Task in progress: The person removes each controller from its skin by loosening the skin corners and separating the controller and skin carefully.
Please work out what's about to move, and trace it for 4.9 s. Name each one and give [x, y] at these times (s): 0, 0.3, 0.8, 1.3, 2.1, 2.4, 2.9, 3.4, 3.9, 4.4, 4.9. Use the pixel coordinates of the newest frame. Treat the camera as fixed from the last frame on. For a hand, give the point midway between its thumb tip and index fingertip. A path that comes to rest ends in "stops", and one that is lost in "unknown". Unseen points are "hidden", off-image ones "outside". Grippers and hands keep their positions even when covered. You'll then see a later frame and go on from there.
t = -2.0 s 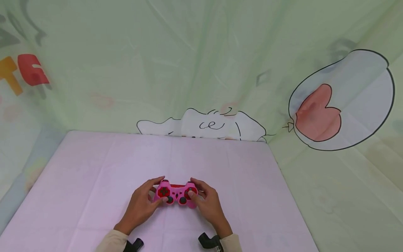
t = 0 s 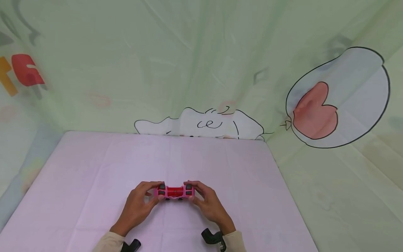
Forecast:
left hand: [174, 190] [174, 194] [174, 195] [172, 194] [178, 199] stops
right hand: [195, 190] [194, 194] [193, 196] [192, 195] [191, 199] [187, 199] [190, 198] [191, 197] [192, 194] [189, 196] [194, 197]

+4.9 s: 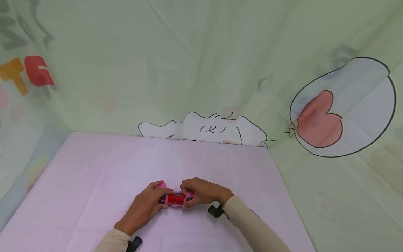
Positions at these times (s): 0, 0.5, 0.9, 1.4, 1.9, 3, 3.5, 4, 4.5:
right hand: [195, 201] [195, 201] [196, 205] [201, 211] [203, 205] [196, 201] stops

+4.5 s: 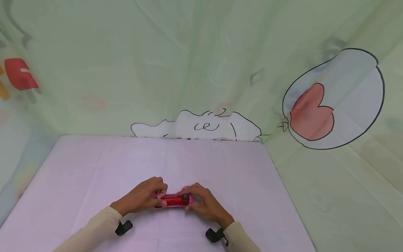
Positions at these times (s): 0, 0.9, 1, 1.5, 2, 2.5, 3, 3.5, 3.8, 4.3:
red game controller: [173, 200] [172, 200] [172, 201] [172, 201] [171, 199] [170, 192] [169, 196] stops
left hand: [173, 201] [166, 205] [167, 205] [162, 208] [163, 203] [164, 193] stops
right hand: [190, 202] [190, 202] [190, 201] [190, 201] [190, 198] [189, 189] [192, 183] [193, 191] stops

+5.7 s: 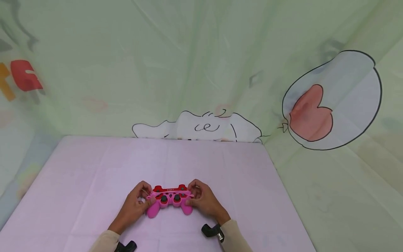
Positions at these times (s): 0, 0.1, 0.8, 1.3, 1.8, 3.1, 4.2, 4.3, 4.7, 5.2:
left hand: [164, 194] [165, 195] [164, 198] [170, 196] [175, 193] [176, 199] [176, 205] [176, 206] [175, 208] [175, 205]
right hand: [195, 195] [196, 196] [197, 197] [186, 195] [184, 195] [183, 203] [185, 207] [185, 207] [184, 205] [182, 204]

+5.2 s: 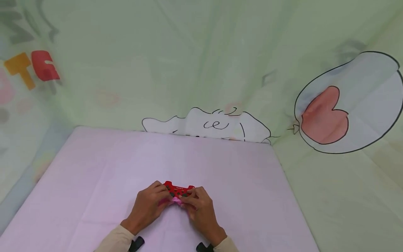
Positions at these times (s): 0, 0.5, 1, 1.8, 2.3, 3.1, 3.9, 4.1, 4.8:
left hand: [181, 200] [182, 200] [176, 194] [171, 194] [170, 196] [171, 200] stops
right hand: [189, 200] [189, 199] [199, 195] [203, 199] [203, 202] [202, 206] [202, 206] stops

